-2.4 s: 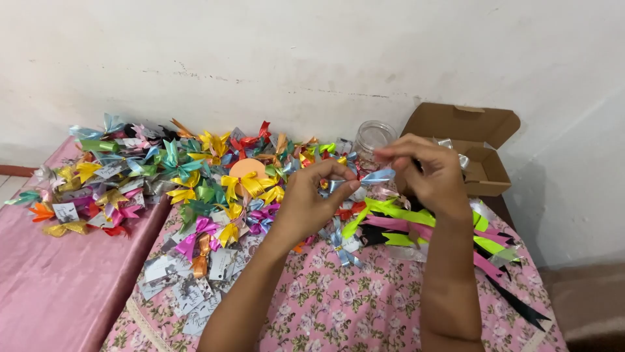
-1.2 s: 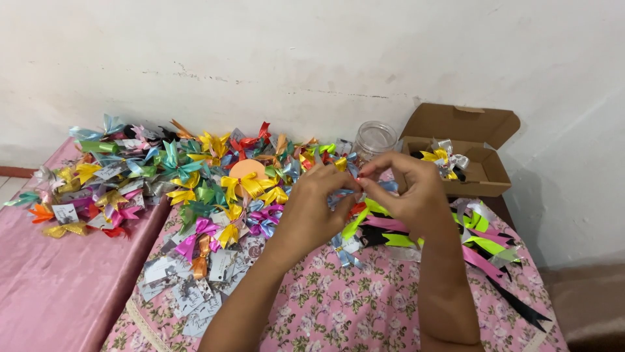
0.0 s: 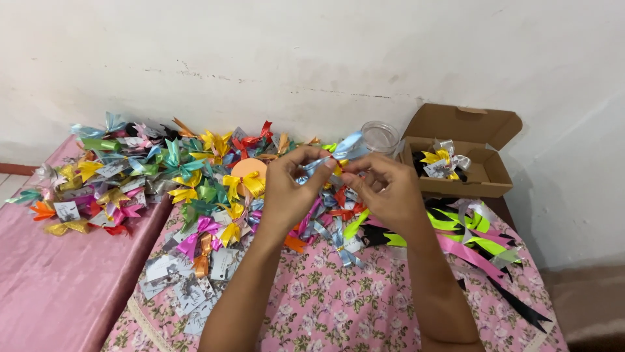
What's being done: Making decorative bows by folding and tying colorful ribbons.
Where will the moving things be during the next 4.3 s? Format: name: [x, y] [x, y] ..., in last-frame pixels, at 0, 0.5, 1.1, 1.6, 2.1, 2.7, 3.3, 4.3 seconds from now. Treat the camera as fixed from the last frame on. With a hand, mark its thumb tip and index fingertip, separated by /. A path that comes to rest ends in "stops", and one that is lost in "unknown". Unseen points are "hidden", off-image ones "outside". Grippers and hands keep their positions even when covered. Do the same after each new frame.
light blue ribbon bow: [335, 157] [342, 161] [358, 175] [359, 183] [362, 175] [342, 157] [360, 178] [357, 180]
left hand: [336, 164]/[331, 157] [342, 172]/[338, 163] [352, 185]/[353, 176] [358, 195]/[367, 190] [354, 177]/[362, 174] [336, 165]/[339, 158] [350, 183]/[356, 178] [361, 187]/[362, 181]
right hand: [345, 178]/[349, 172] [366, 175]/[357, 174] [362, 177]/[364, 188] [371, 179]/[372, 173] [359, 187]/[360, 186] [350, 183]/[347, 172] [380, 177]/[379, 175] [363, 176]/[364, 171]

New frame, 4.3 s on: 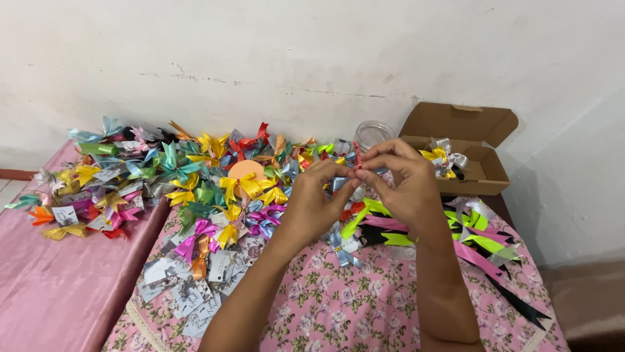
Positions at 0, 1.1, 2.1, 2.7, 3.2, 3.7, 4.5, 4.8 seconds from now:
light blue ribbon bow: [352, 177] [332, 153] [335, 156] [346, 160] [347, 178] [353, 179] [358, 176] [335, 154]
left hand: [355, 184]/[356, 178] [327, 153]/[329, 151] [332, 157]/[330, 157] [344, 163]/[341, 158] [353, 177]/[357, 168] [360, 182]/[365, 177] [348, 178]/[353, 174] [328, 155]/[331, 154]
right hand: [357, 174]/[359, 168] [335, 183]/[335, 174] [339, 194]/[333, 202] [354, 172]/[345, 178] [365, 159]/[359, 169] [359, 162]/[364, 167] [355, 172]/[357, 171] [334, 178]/[335, 175]

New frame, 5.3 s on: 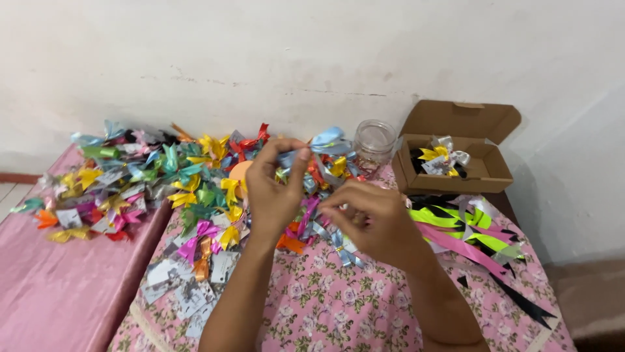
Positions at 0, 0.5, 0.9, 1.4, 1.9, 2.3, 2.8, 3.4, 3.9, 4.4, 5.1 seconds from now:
light blue ribbon bow: [313, 148] [353, 172] [344, 165] [344, 166] [345, 163] [347, 177] [359, 179] [352, 169] [351, 172] [349, 165] [340, 160]
left hand: [309, 152]/[306, 147] [350, 180]/[347, 174] [345, 174]/[343, 167] [343, 173]/[341, 165] [342, 172]/[341, 162] [354, 185]/[355, 177] [356, 190]/[357, 182] [346, 178]/[348, 172] [345, 177]/[348, 174] [342, 171]/[344, 165] [336, 162]/[337, 159]
right hand: [327, 210]/[323, 210] [356, 173]/[363, 133] [352, 169]/[373, 124] [344, 172]/[346, 174] [355, 167]/[351, 172] [355, 165]/[356, 167] [357, 175]/[361, 142] [365, 172]/[357, 171] [354, 175]/[354, 177] [354, 174]/[372, 135] [337, 178]/[364, 129]

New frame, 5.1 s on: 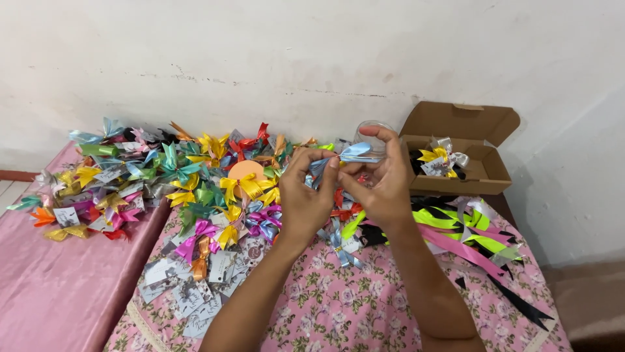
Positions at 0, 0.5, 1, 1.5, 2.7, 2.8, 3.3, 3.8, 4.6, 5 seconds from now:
light blue ribbon bow: [339, 157] [341, 162] [339, 161] [341, 157] [300, 144] [300, 144] [296, 139] [318, 146] [323, 147] [333, 153]
small floral printed tag: [253, 253] [253, 253] [253, 253] [253, 253] hidden hidden [300, 206] [342, 171] [332, 165] [350, 167]
left hand: [335, 159]/[336, 157] [340, 168]/[339, 162] [336, 163]/[335, 159] [337, 160]/[338, 158] [301, 148]/[297, 145] [300, 148]/[297, 144] [293, 144]/[292, 139] [316, 151]/[315, 145] [318, 153]/[315, 145] [328, 161]/[328, 151]
right hand: [336, 176]/[363, 127] [339, 178]/[363, 123] [341, 174]/[369, 116] [344, 172]/[367, 123] [254, 258]/[263, 244] [253, 251]/[263, 246] [315, 196]/[308, 186] [357, 178]/[353, 161] [332, 174]/[341, 158] [337, 164]/[343, 164]

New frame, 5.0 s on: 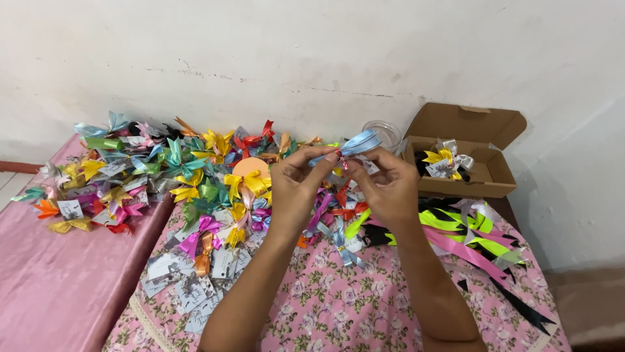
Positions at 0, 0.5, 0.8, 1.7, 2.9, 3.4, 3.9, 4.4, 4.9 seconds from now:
light blue ribbon bow: [341, 152] [351, 149] [352, 150] [341, 147] [356, 162] [358, 160] [347, 160] [346, 166] [344, 153]
small floral printed tag: [359, 166] [371, 164] [372, 164] [364, 173] [362, 186] [360, 183] [354, 188] [354, 192] [356, 174]
left hand: [335, 160]/[335, 148] [348, 163]/[346, 149] [355, 167]/[350, 149] [337, 158]/[334, 148] [351, 172]/[355, 165] [345, 168]/[347, 160] [350, 165]/[348, 156] [356, 171]/[351, 159] [343, 161]/[340, 148]
right hand: [344, 162]/[350, 163] [356, 158]/[359, 168] [357, 153]/[358, 171] [349, 158]/[361, 150] [355, 160]/[357, 165] [369, 165]/[375, 129] [353, 171]/[368, 137] [350, 174]/[360, 137] [347, 193]/[342, 144]

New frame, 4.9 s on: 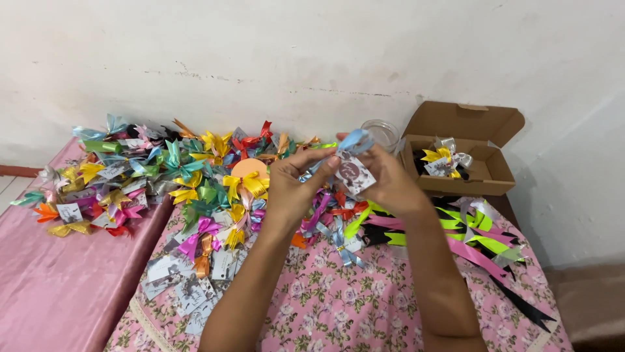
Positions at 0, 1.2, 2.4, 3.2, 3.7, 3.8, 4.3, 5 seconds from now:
light blue ribbon bow: [341, 152] [356, 164] [374, 168] [431, 156] stops
small floral printed tag: [353, 172] [363, 183] [373, 190] [409, 174] [431, 164] stops
red ribbon bow with tag: hidden hidden hidden [357, 186] [351, 190] [351, 188] [347, 154] [337, 162]
left hand: [341, 160]/[338, 147] [351, 172]/[350, 166] [356, 184]/[347, 158] [330, 155]/[333, 149] [328, 156]/[332, 152] stops
right hand: [346, 192]/[340, 143] [355, 165]/[355, 149] [376, 178]/[379, 166] [441, 139]/[441, 131] [358, 196]/[363, 191] [362, 192]/[362, 188] [362, 162]/[360, 151] [345, 197]/[345, 191]

